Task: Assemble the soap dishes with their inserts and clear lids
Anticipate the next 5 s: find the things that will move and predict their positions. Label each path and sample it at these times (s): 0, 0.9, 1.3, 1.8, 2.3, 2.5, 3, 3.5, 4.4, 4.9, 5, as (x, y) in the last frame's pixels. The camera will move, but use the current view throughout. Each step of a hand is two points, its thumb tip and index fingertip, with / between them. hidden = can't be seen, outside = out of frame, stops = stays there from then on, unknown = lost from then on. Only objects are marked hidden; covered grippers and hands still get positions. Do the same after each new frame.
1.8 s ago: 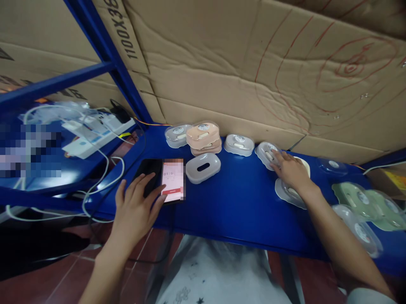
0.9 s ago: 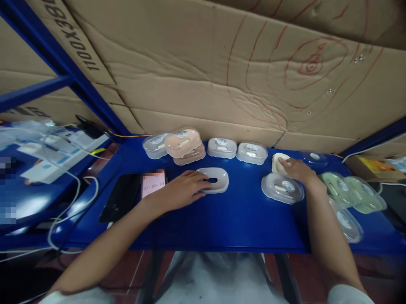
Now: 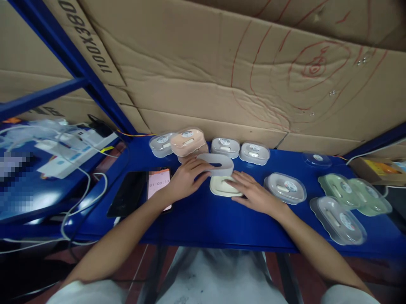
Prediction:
gray slotted soap dish: (216, 164) (224, 177) (225, 178) stops
clear lid with sticker: (317, 159) (317, 159) (317, 159) (318, 155) (320, 152) (320, 151) (226, 186) (225, 174) stops
gray slotted soap dish: (339, 220) (339, 220) (329, 213) (296, 166) (289, 158) stops
clear lid with sticker: (343, 220) (343, 220) (332, 212) (298, 164) (291, 156) stops
left hand: (209, 173)/(214, 169) (215, 190)/(219, 187) (214, 189)/(219, 187) (214, 190)/(219, 187) (214, 190)/(219, 187) (214, 190)/(219, 187) (219, 201)/(227, 176) (221, 190)/(219, 176) (218, 191)/(220, 187) stops
right hand: (234, 198)/(228, 185) (233, 193)/(224, 181) (322, 214)/(337, 191) (311, 160)/(310, 156) unknown

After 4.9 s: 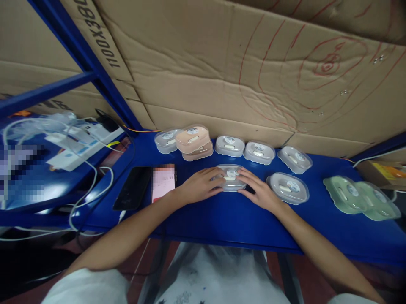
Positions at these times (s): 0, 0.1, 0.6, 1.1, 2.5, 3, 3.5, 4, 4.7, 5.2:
gray slotted soap dish: (230, 179) (230, 178) (228, 178) (229, 187) (229, 187) (231, 189) (231, 190) (233, 188) (241, 193) (239, 191)
clear lid with sticker: (231, 175) (231, 174) (229, 176) (231, 184) (231, 184) (232, 186) (231, 184) (242, 171) (246, 174) (246, 174)
gray slotted soap dish: (289, 187) (289, 187) (289, 187) (284, 185) (271, 172) (280, 181) stops
gray slotted soap dish: (295, 159) (295, 159) (295, 159) (295, 159) (295, 159) (292, 159) (289, 158) (287, 160) (301, 159) (301, 159)
peach slotted soap dish: (193, 139) (193, 139) (193, 139) (194, 137) (220, 163) (213, 163) stops
clear lid with sticker: (291, 185) (291, 185) (291, 185) (287, 183) (271, 165) stops
clear lid with sticker: (298, 156) (298, 156) (298, 156) (298, 156) (298, 156) (295, 156) (314, 162) (318, 164) stops
clear lid with sticker: (259, 149) (259, 149) (259, 149) (259, 149) (259, 149) (259, 149) (259, 149) (259, 149) (259, 147) (260, 139)
left hand: (223, 189)/(224, 184) (222, 189)/(224, 183) (221, 190)/(225, 180) (199, 153)/(195, 137) (212, 172)/(218, 166) (225, 205)/(231, 187) (221, 192)/(227, 192) (227, 203)/(232, 190) (224, 195)/(234, 185) (226, 199)/(228, 190)
right hand: (241, 192)/(235, 177) (240, 191)/(237, 174) (237, 192)/(235, 172) (287, 198)/(285, 174) (272, 177)/(263, 169) (295, 160)/(298, 155) (292, 161)/(293, 156) (293, 159)/(293, 154) (257, 153)/(258, 141) (268, 143)/(269, 135)

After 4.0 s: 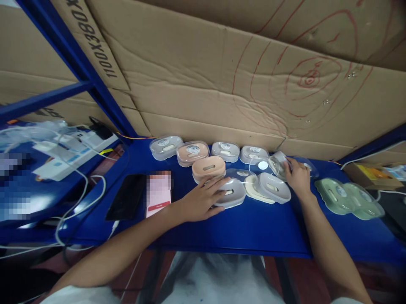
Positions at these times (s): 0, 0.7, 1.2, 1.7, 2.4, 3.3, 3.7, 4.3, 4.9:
gray slotted soap dish: (230, 193) (239, 197) (234, 192) (236, 195) (239, 197) stops
gray slotted soap dish: (254, 155) (254, 155) (254, 155) (250, 156) hidden (269, 156) stops
gray slotted soap dish: (280, 164) (295, 162) stops
gray slotted soap dish: (225, 152) (225, 152) (225, 152) (225, 152) (225, 152) (221, 149) (230, 146) (232, 144) (234, 158)
peach slotted soap dish: (193, 153) (193, 153) (193, 153) (193, 153) (199, 149) (195, 152) (199, 156) (201, 155) (217, 150)
clear lid with sticker: (225, 149) (225, 149) (225, 149) (225, 149) (233, 141) hidden hidden hidden hidden
clear lid with sticker: (193, 150) (193, 150) (193, 150) (193, 150) (196, 148) (193, 148) (193, 143) (207, 148) (207, 148)
left hand: (223, 208)/(228, 195) (220, 200)/(230, 190) (222, 205)/(224, 195) (220, 202)/(222, 194) (198, 164)/(197, 151) (190, 161)/(192, 153) (186, 153)/(187, 148) (197, 164)/(199, 159) (194, 159)/(199, 150)
right hand: (286, 163)/(286, 158) (252, 158)/(253, 146) (262, 148)/(262, 141) (254, 162)/(250, 156) (239, 145)/(235, 139) (228, 152)/(225, 150) (232, 142)/(227, 144) (234, 150)/(230, 143) (218, 162)/(214, 154)

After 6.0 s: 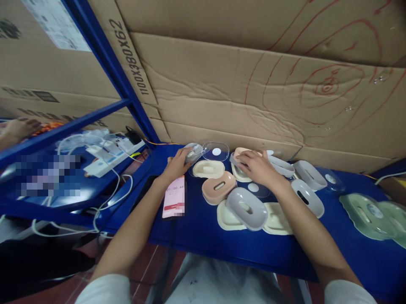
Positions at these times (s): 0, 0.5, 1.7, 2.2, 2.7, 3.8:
gray slotted soap dish: (192, 153) hidden (194, 153) (192, 153) (195, 147) (210, 157)
green slotted soap dish: (365, 216) (365, 216) hidden (339, 211) (338, 208) hidden
cream soap dish tray: hidden hidden hidden hidden (196, 159) (186, 158)
clear lid with sticker: (193, 149) hidden (198, 149) (196, 149) (202, 142) (215, 153)
clear lid with sticker: (373, 212) (373, 212) hidden (344, 198) (350, 185) (268, 190)

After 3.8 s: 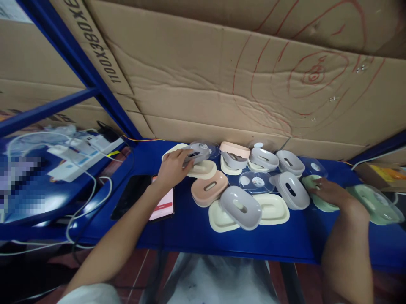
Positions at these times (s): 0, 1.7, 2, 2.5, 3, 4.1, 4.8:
green slotted soap dish: (377, 204) (301, 157) (220, 158) (222, 166) (226, 144) (226, 155) (226, 155)
cream soap dish tray: hidden hidden (222, 171) (223, 176) (219, 171) (258, 136) (265, 153)
clear lid with sticker: (381, 199) (301, 154) (211, 148) (240, 146) hidden hidden hidden
left hand: (192, 160)/(193, 151) (208, 179)/(207, 152) (212, 177)/(204, 148) (212, 178)/(215, 168) (210, 174)/(207, 154) (185, 161)/(189, 147) (147, 207)/(156, 193)

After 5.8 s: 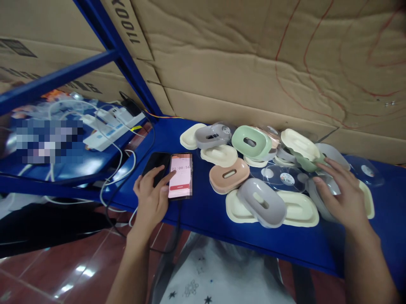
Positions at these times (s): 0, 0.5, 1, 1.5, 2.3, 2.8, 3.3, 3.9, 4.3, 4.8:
gray slotted soap dish: (262, 202) (262, 202) (271, 202) (272, 200) (271, 200) (259, 217) (245, 221) stops
cream soap dish tray: (238, 209) (238, 209) (245, 212) (246, 220) (246, 220) (241, 231) (242, 238) (245, 238) hidden hidden
smartphone with lit screen: (180, 177) (180, 177) (180, 177) (180, 177) (192, 172) stops
clear lid with sticker: (287, 178) (287, 178) (287, 178) (287, 178) (287, 178) (287, 178) (287, 178) (287, 178) (288, 174) (259, 203)
left hand: (166, 186)/(175, 173) (165, 192)/(175, 181) (238, 236)/(245, 228) (203, 207)/(192, 193) (197, 192)/(182, 171) (236, 244)/(240, 231) (229, 239)/(234, 232) (231, 235)/(233, 231) (230, 236)/(232, 230) (230, 235)/(232, 211)
right hand: (315, 179)/(315, 163) (309, 188)/(305, 173) (276, 228)/(267, 214) (277, 224)/(270, 215) (275, 222)/(269, 211) (263, 244)/(256, 233) (251, 248)/(243, 236) (292, 226)/(292, 208) (284, 189)/(285, 169) (263, 222)/(258, 207)

